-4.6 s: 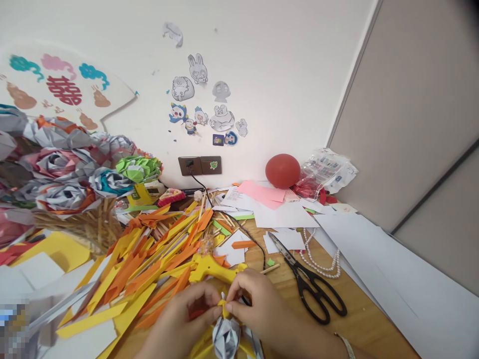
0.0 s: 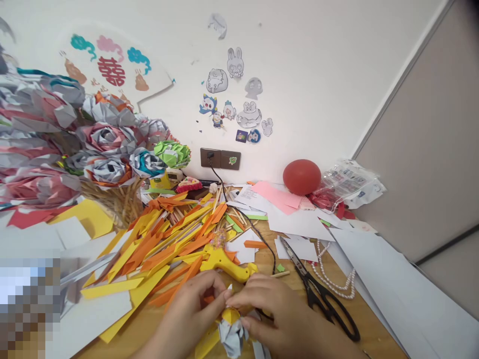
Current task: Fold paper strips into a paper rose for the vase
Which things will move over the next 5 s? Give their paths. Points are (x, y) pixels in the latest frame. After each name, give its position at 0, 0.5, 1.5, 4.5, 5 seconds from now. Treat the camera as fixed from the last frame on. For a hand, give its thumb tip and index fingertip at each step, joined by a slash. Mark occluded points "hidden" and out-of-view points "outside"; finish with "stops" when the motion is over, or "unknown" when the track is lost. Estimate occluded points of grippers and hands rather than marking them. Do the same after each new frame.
yellow and white paper rose: (231, 332) (229, 333) (221, 324) (235, 322) (233, 326)
left hand: (231, 288)/(225, 306) (231, 289)/(223, 306) (223, 278)/(216, 295) unknown
right hand: (240, 322)/(225, 314) (242, 328)/(223, 315) (246, 327)/(213, 312) (238, 313)/(242, 308) (240, 309)/(240, 307)

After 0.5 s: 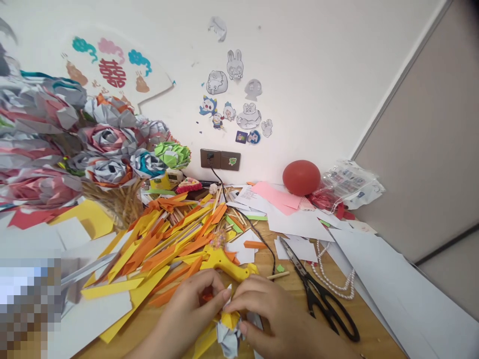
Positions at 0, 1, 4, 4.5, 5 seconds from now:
yellow and white paper rose: (229, 333) (221, 324) (234, 322) (232, 326) (235, 326)
left hand: (231, 289)/(222, 306) (222, 278)/(215, 295) unknown
right hand: (242, 328)/(223, 316) (245, 327)/(213, 312) (238, 313)/(241, 308) (240, 309)/(240, 307) (239, 313)/(237, 305)

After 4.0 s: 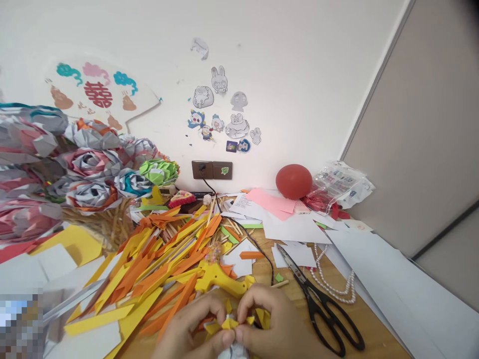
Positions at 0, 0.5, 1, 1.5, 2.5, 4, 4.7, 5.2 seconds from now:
yellow and white paper rose: (233, 345) (231, 350) (235, 349) (233, 353) outside (227, 344) (240, 335) (235, 341)
right hand: (236, 334)/(239, 328) (239, 329)/(239, 327) (239, 333)/(235, 324) (233, 333)/(235, 335) (233, 333)/(231, 352) outside/(219, 334) (241, 309)/(233, 301) (235, 318)/(234, 320)

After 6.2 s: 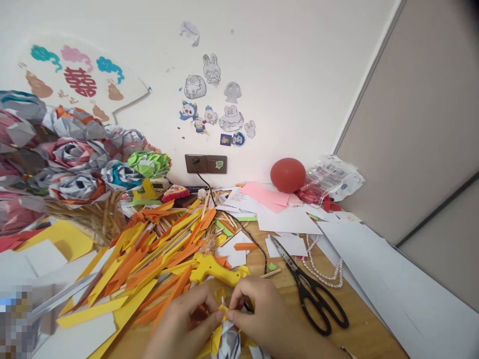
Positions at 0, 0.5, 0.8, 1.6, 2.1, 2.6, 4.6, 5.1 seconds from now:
yellow and white paper rose: (228, 337) (228, 341) (231, 340) (222, 336) (221, 339) (220, 339) (228, 314) (226, 317)
left hand: (224, 311)/(216, 325) (223, 318)/(217, 329) (229, 306)/(224, 308) (218, 294)/(213, 313) (214, 293)/(211, 315) (213, 294)/(209, 316) unknown
right hand: (231, 315)/(231, 316) (232, 320)/(228, 323) (228, 318)/(222, 318) (225, 315)/(212, 320) (232, 316)/(210, 322) (236, 324)/(209, 332) (233, 295)/(233, 291) (230, 300)/(231, 296)

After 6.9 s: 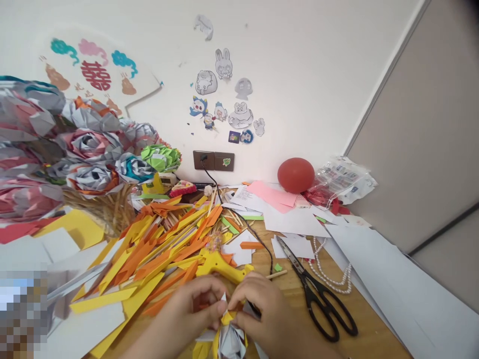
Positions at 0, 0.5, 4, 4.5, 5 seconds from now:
left hand: (236, 304)/(226, 301) (235, 298)/(221, 304) (232, 313)/(229, 320) unknown
right hand: (235, 312)/(231, 318) (231, 316)/(220, 322) (233, 316)/(238, 310) (237, 314)/(241, 315) (236, 310)/(239, 322)

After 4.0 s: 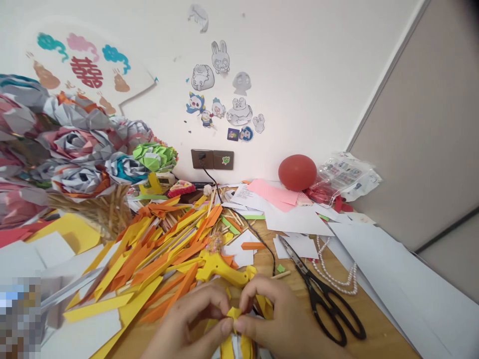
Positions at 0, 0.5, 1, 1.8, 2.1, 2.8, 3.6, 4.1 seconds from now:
yellow and white paper rose: (235, 341) (240, 344) (242, 350) (224, 356) (225, 358) (232, 346) (230, 355) (232, 356)
right hand: (235, 323)/(240, 317) (239, 320)/(243, 322) (238, 316)/(242, 329) (237, 331)/(231, 348) (237, 329)/(229, 344) (237, 320)/(230, 317) (237, 341)/(223, 337) (237, 331)/(227, 342)

